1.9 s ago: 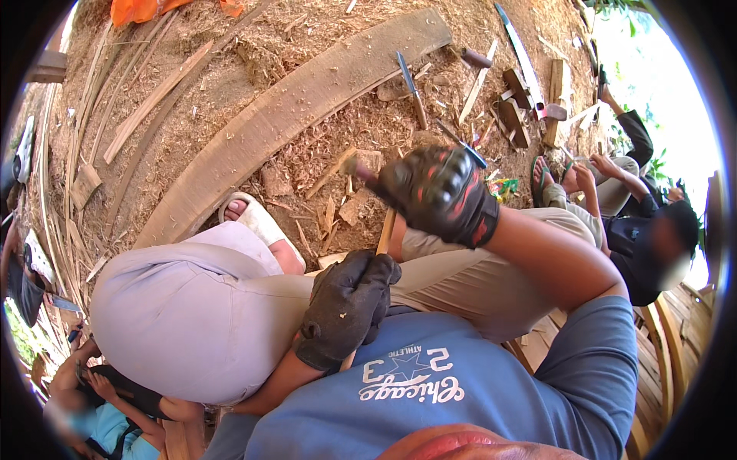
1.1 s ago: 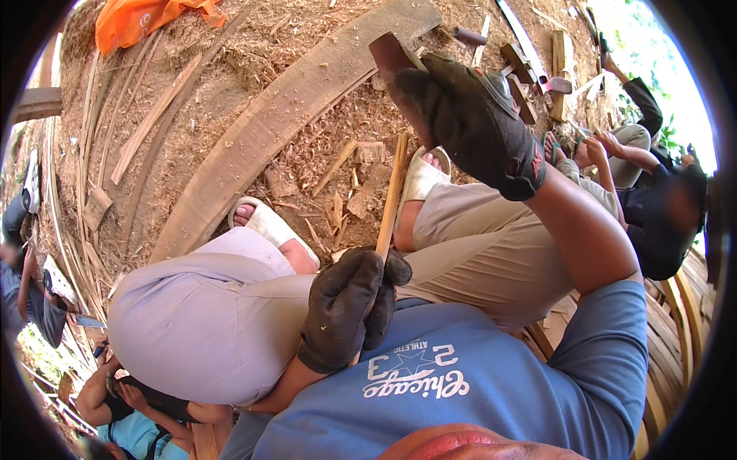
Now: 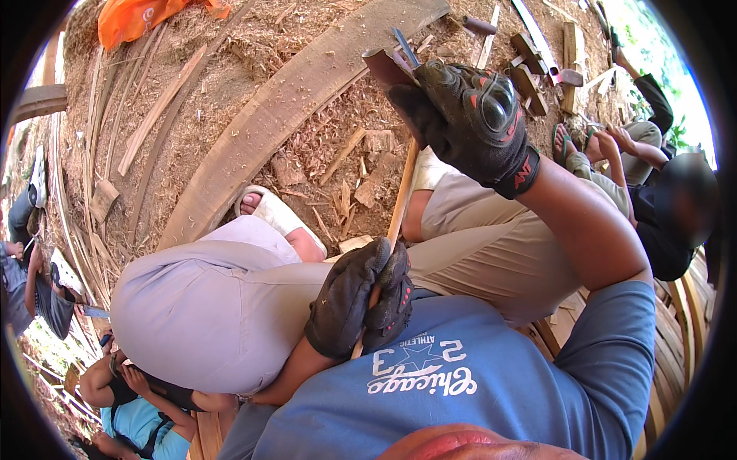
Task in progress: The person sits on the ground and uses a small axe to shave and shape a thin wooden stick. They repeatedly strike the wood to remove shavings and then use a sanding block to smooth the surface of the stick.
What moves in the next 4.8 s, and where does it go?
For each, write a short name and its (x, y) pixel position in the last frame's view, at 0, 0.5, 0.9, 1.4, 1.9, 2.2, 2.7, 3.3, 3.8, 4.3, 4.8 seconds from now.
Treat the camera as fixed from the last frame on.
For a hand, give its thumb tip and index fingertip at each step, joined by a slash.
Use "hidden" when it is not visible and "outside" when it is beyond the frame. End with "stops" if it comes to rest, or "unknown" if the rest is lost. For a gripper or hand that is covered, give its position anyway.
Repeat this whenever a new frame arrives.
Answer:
thin wooden stick: (394, 233) (386, 232) (386, 229) (384, 222) (387, 227) (386, 224) (390, 223) (389, 223) (388, 223) (387, 222) (401, 230)
folded dark brown sandpaper: (394, 80) (393, 84) (367, 133) (360, 150) (381, 102) (375, 115) (385, 95) (377, 112) (383, 89) (367, 137) (453, 25)
right hand: (402, 107)/(408, 93) (401, 111)/(404, 91) (390, 135)/(384, 123) (374, 148)/(404, 152) (385, 123)/(409, 123) (374, 128)/(407, 129) (385, 126)/(395, 122) (384, 125)/(386, 115) (376, 127)/(382, 115) (388, 121)/(370, 103) (465, 33)/(460, 30)

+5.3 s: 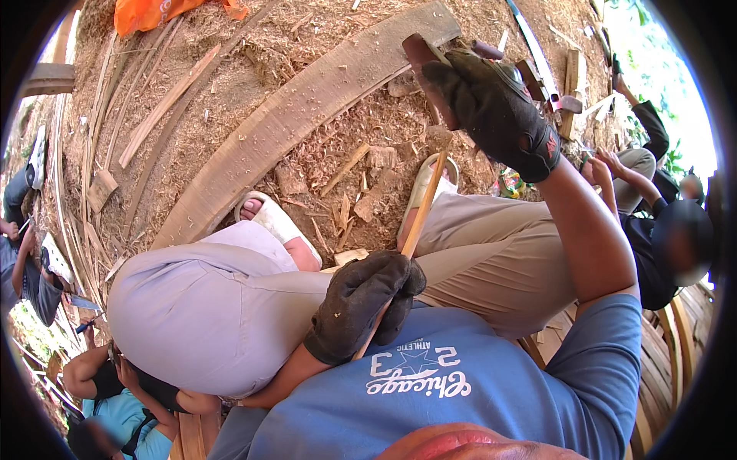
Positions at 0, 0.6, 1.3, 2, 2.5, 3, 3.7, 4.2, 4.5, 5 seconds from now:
thin wooden stick: (409, 247) (401, 244) (391, 243) (398, 238) (389, 239) (385, 250) (286, 23) outside outside (301, 8)
folded dark brown sandpaper: (428, 71) (403, 102) (356, 203) (384, 137) (357, 185) outside outside outside outside outside
left hand: (401, 259)/(414, 288) (402, 251)/(419, 254) (388, 251)/(404, 246) (396, 253)/(409, 246) (388, 250)/(398, 241) (388, 266)/(401, 239) outside/(338, 5) outside outside outside/(336, 2)
right hand: (445, 82)/(437, 78) (420, 114)/(409, 102) (384, 185)/(381, 175) (411, 139)/(377, 116) (399, 152)/(352, 134) outside/(483, 4) outside outside outside outside

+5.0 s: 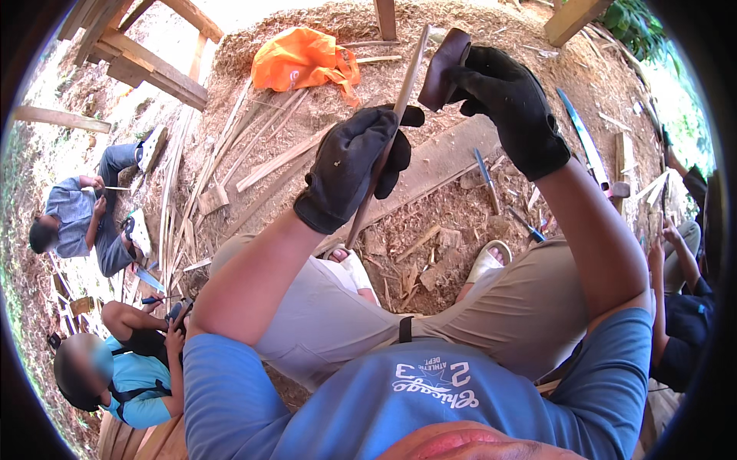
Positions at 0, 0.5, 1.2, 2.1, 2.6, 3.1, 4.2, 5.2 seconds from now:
thin wooden stick: (395, 127) (401, 152) (409, 142) (406, 146) (402, 143) (398, 139) (395, 135) (448, 159)
folded dark brown sandpaper: (443, 69) (445, 80) (450, 74) (457, 88) (444, 96) (443, 95) (432, 91) (484, 60)
left hand: (388, 121)/(412, 123) (395, 155)/(417, 156) (403, 143)/(424, 154) (402, 150)/(423, 159) (397, 144)/(419, 152) (392, 142)/(415, 151) (393, 148)/(409, 146) (440, 167)/(462, 194)
right hand: (463, 71)/(454, 72) (466, 90)/(450, 73) (476, 81)/(444, 74) (478, 95)/(456, 95) (459, 144)/(442, 122) (472, 102)/(437, 98) (464, 94)/(434, 98) (485, 65)/(472, 56)

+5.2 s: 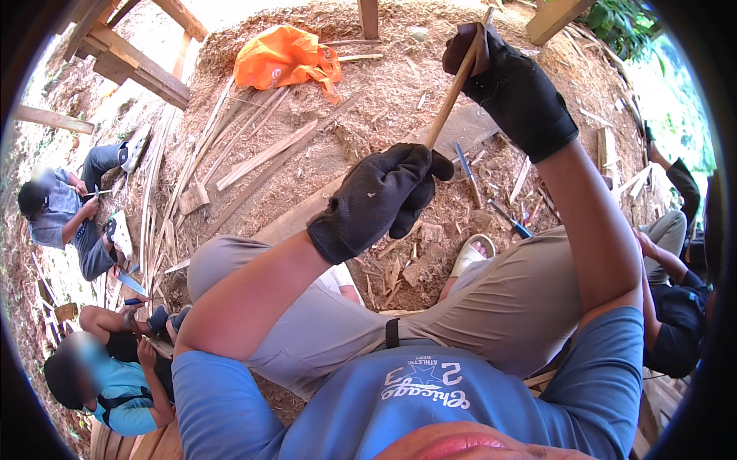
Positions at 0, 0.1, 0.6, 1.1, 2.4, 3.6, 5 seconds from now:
thin wooden stick: (430, 143) (427, 139) (399, 128) (398, 126) (416, 134) (418, 135) (428, 128)
folded dark brown sandpaper: (465, 49) (471, 45) (413, 106) (421, 91) (481, 45) (481, 36) (484, 37)
left hand: (422, 150)/(444, 178) (421, 145)/(444, 176) (390, 155)/(403, 159) (393, 148)/(405, 156) (404, 159)/(412, 169) (405, 152)/(403, 176) (416, 142)/(419, 169)
right hand: (465, 54)/(454, 47) (477, 51)/(458, 46) (429, 86)/(414, 103) (427, 78)/(411, 92) (489, 39)/(468, 41) (498, 41)/(472, 28) (509, 31)/(482, 25)

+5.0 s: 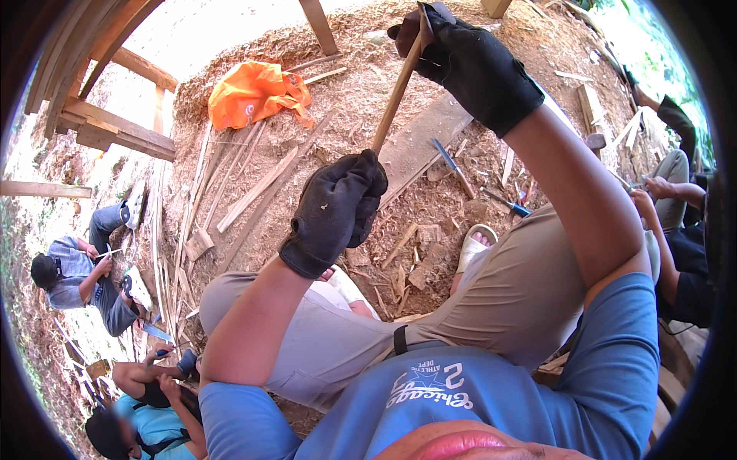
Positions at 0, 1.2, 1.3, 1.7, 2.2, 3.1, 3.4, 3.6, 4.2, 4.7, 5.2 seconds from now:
thin wooden stick: (378, 143) (373, 145) (371, 142) (364, 128) (370, 126) (366, 127) (373, 141) (374, 146) (370, 138) (362, 132) (376, 143)
folded dark brown sandpaper: (415, 31) (406, 47) (399, 55) (379, 60) (375, 100) (369, 106) (415, 35) (412, 47) (407, 31) (366, 109) (415, 42)
left hand: (369, 160)/(378, 186) (369, 148)/(369, 187) (366, 145)/(368, 182) (360, 139)/(369, 165) (365, 134)/(381, 156) (361, 136)/(379, 160) (367, 156)/(377, 175) (369, 160)/(378, 178) (365, 150)/(366, 187) (354, 126)/(371, 145) (371, 149)/(375, 176)
right hand: (437, 17)/(411, 18) (412, 36)/(393, 43) (407, 40)/(386, 47) (395, 48)/(369, 59) (372, 94)/(360, 116) (367, 96)/(355, 120) (417, 39)/(399, 41) (415, 46)/(401, 49) (401, 39)/(387, 44) (362, 105)/(349, 131) (422, 37)/(402, 43)

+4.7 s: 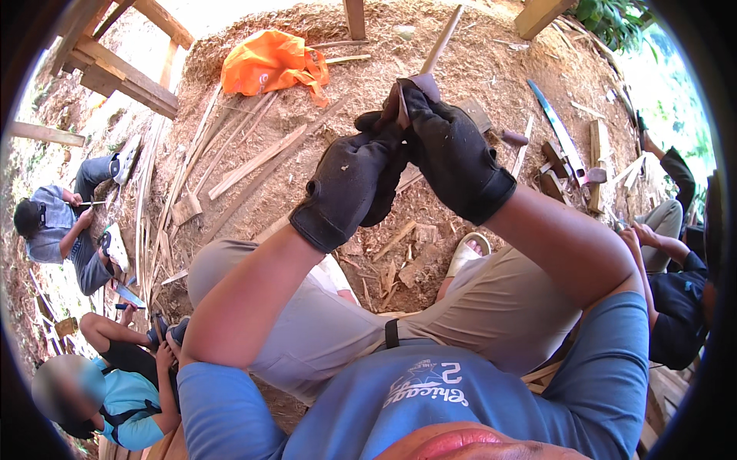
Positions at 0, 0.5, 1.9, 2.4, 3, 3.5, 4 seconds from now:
thin wooden stick: (403, 120) (413, 134) (379, 120) (334, 205) (318, 199) (310, 191) (311, 192)
folded dark brown sandpaper: (412, 98) (468, 47) (404, 105) (439, 118) (438, 119) (436, 121) (376, 157)
left hand: (395, 112)/(409, 135) (406, 138)/(406, 166) (376, 135)/(377, 159) (327, 217)/(315, 221) (314, 205)/(299, 200) (300, 186)/(291, 188) (293, 168)/(286, 167)
right hand: (410, 93)/(390, 116) (476, 44)/(455, 45) (407, 93)/(391, 114) (433, 114)/(431, 128) (433, 116)/(437, 140) (430, 121)/(435, 143) (381, 155)/(373, 165)

